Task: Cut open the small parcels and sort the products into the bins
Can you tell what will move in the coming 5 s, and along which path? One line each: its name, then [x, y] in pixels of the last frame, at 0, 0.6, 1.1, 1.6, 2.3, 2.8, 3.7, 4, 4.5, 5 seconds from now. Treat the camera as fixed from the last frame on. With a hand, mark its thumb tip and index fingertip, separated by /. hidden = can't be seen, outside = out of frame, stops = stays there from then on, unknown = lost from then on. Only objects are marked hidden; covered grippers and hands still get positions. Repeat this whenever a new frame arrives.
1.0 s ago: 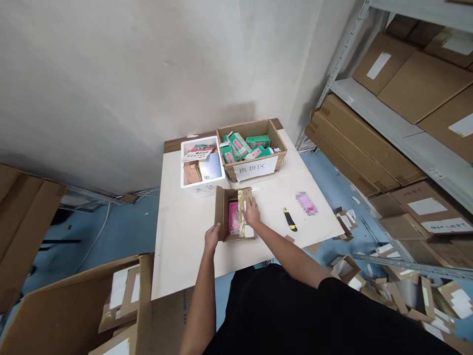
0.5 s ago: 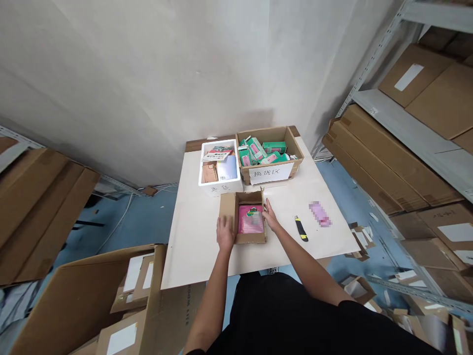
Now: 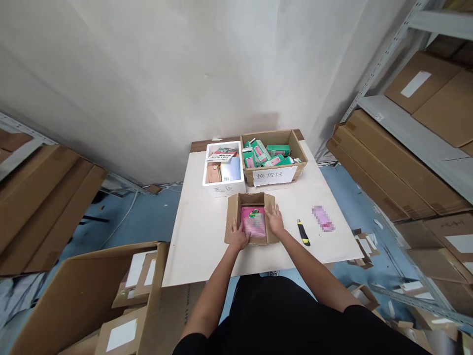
small brown cardboard box: [252, 218] [252, 220] [253, 219] [254, 219] [250, 215] [210, 221] [196, 225] stops
thin pink book: [253, 221] [253, 221] [251, 224] [249, 221] [246, 225] [252, 211] [251, 222] [253, 223] [258, 222] [268, 203]
translucent white wrapping sheet: [256, 227] [256, 227] [256, 227] [256, 227] [254, 227] [257, 213] [256, 230] hidden hidden hidden
left hand: [251, 233]/[248, 233] [244, 226]/[245, 226] [247, 249]/[246, 230] [249, 245]/[247, 233] [241, 243]/[242, 243] [208, 245]/[207, 247] [245, 240]/[249, 233] [246, 238]/[244, 235] [251, 232]/[252, 227] [252, 217]/[251, 208]
right hand: [270, 220]/[264, 207] [270, 222]/[266, 209] [253, 224]/[249, 212] [254, 228]/[251, 209] [252, 217]/[246, 211] [260, 197]/[254, 192] [264, 235]/[265, 222] [271, 237]/[268, 222] [264, 237]/[263, 226] [282, 214]/[280, 203]

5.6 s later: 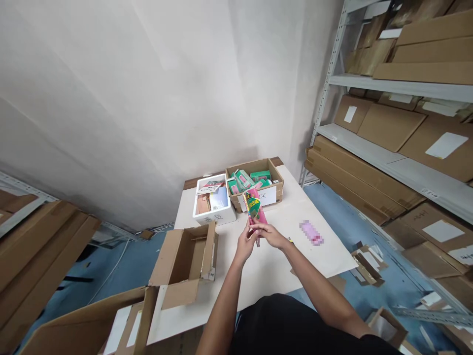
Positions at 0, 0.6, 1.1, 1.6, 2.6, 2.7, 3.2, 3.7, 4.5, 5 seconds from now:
small brown cardboard box: [189, 258] [189, 258] [189, 258] [189, 258] [189, 258] [189, 258] [189, 258] [189, 258] [202, 265] [207, 257]
thin pink book: [255, 211] [251, 221] [241, 208] [244, 213] [215, 192] stops
translucent white wrapping sheet: hidden hidden hidden hidden hidden hidden hidden [258, 248] [188, 255] [203, 262]
left hand: [256, 232]/[250, 217] [237, 232]/[232, 221] [254, 225]/[244, 213] [232, 227]/[226, 216] [200, 214]/[196, 208] [206, 218]/[203, 211] [249, 267]/[244, 254] [264, 275]/[264, 261] [192, 295]/[190, 288] [193, 290]/[199, 288]
right hand: [255, 233]/[250, 227] [264, 222]/[264, 217] [249, 222]/[245, 218] [259, 221]/[259, 212] [233, 210]/[234, 201] [237, 216]/[235, 206] [275, 257]/[274, 245] [261, 256]/[259, 259] [193, 270]/[190, 270] [224, 284]/[223, 271]

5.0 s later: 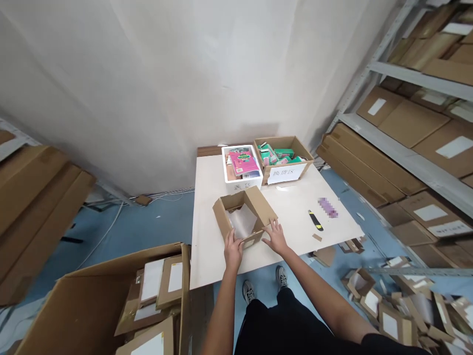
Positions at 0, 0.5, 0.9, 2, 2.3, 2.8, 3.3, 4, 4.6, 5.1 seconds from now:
small brown cardboard box: [244, 217] [303, 201] [411, 236] hidden hidden hidden hidden hidden hidden hidden
translucent white wrapping sheet: [242, 221] [308, 205] [423, 241] hidden hidden hidden hidden hidden hidden hidden
left hand: [240, 242]/[243, 241] [301, 228]/[303, 226] [403, 250]/[403, 251] [463, 274]/outside [384, 231]/[392, 222] [248, 252]/[246, 236] outside outside outside outside
right hand: [263, 239]/[262, 230] [326, 230]/[325, 228] [428, 275]/[431, 274] outside [399, 236]/[401, 223] [265, 241]/[259, 227] [146, 342]/[119, 342] outside outside outside

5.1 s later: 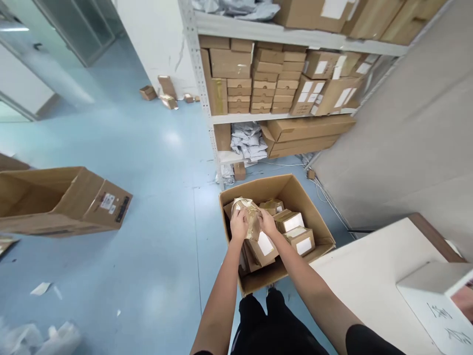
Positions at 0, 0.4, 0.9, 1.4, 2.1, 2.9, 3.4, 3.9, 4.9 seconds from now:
small taped cardboard parcel: [247, 218] [301, 217] [427, 339] outside outside outside outside outside outside
left hand: [243, 217]/[247, 207] [292, 228]/[298, 219] [391, 329]/[400, 330] outside/[401, 354] outside outside outside outside outside
right hand: [260, 218]/[257, 208] [313, 230]/[307, 222] outside/[409, 345] outside outside outside outside outside outside

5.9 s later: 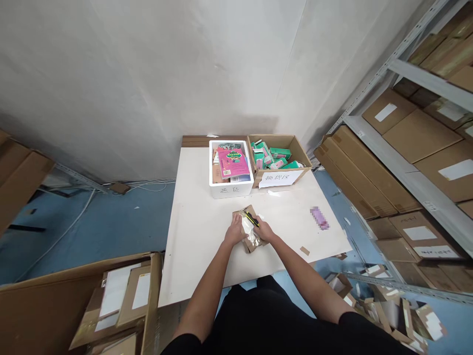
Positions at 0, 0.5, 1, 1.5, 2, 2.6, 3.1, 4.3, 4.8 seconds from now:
black and yellow utility knife: [251, 220] [257, 231] [265, 250] [273, 227] [274, 224] [275, 239] [276, 247] [268, 229] [272, 228]
left hand: [247, 235]/[242, 215] [247, 234]/[241, 215] [248, 234]/[244, 215] [253, 238]/[242, 227] [253, 244]/[247, 234] [257, 245]/[255, 233] [258, 245]/[256, 234] [242, 246]/[248, 236] [251, 245]/[250, 233]
right hand: [255, 227]/[251, 216] [259, 238]/[255, 228] [270, 258]/[265, 247] [266, 236]/[274, 222] [269, 227]/[275, 218] [275, 244]/[273, 233] [279, 255]/[275, 244] [258, 236]/[270, 224] [273, 231]/[271, 222]

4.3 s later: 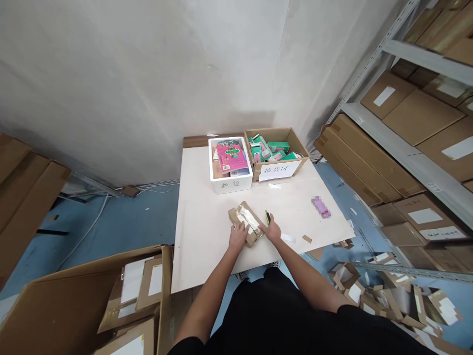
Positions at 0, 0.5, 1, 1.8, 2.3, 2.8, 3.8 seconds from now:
small taped cardboard parcel: [247, 223] [249, 224] [247, 225] [248, 225] [260, 225] [265, 224] [248, 224]
black and yellow utility knife: [268, 218] [271, 217] [268, 224] [275, 226] [276, 217] [280, 219] [252, 219]
left hand: [245, 236]/[250, 226] [253, 235]/[252, 223] [253, 235]/[252, 223] [248, 230]/[248, 221] [254, 231]/[251, 223] [259, 229]/[256, 224] [242, 227]/[236, 223]
right hand: [260, 226]/[271, 214] [273, 220]/[271, 212] [273, 233]/[267, 223] [275, 232]/[276, 224] [274, 221]/[274, 222] [278, 220]/[278, 224] [249, 221]/[251, 222]

